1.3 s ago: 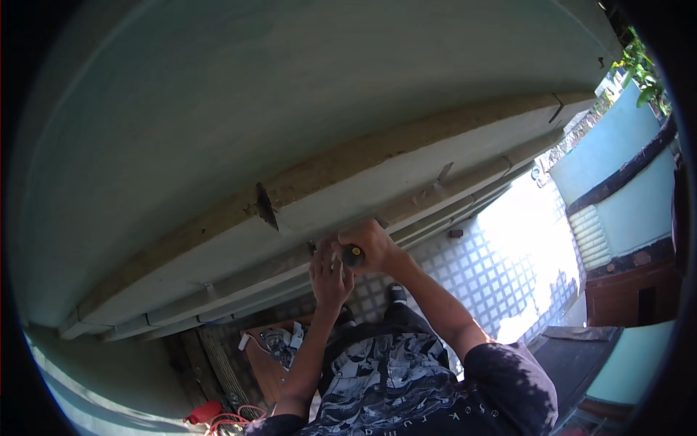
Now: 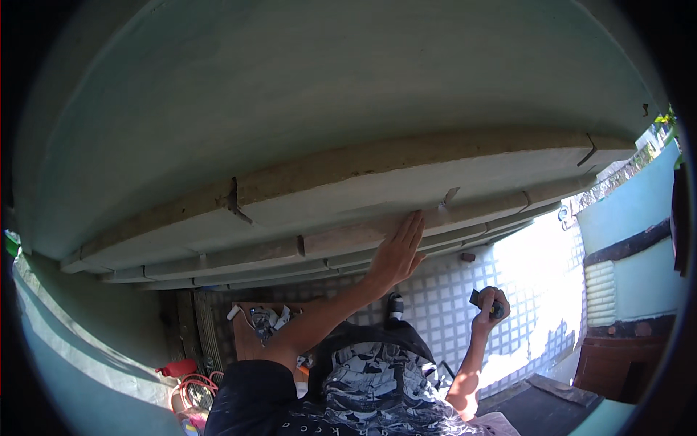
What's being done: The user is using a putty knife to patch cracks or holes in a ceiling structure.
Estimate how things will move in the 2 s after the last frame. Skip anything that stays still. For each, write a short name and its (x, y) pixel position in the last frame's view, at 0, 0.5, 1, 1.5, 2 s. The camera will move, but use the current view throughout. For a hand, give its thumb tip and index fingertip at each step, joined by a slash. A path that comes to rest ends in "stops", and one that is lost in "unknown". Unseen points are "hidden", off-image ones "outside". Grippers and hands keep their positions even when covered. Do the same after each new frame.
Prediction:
putty knife with black handle: (486, 303) (476, 294) (452, 290) (401, 296) (366, 293)
left hand: (424, 256)/(420, 221) (363, 266)/(344, 239) (340, 275)/(311, 251) (321, 269)/(322, 252) (322, 279)/(312, 256)
right hand: (490, 289)/(484, 304) (478, 279)/(475, 294) (456, 286)/(454, 288) (378, 292)/(391, 296) (340, 303)/(358, 300)

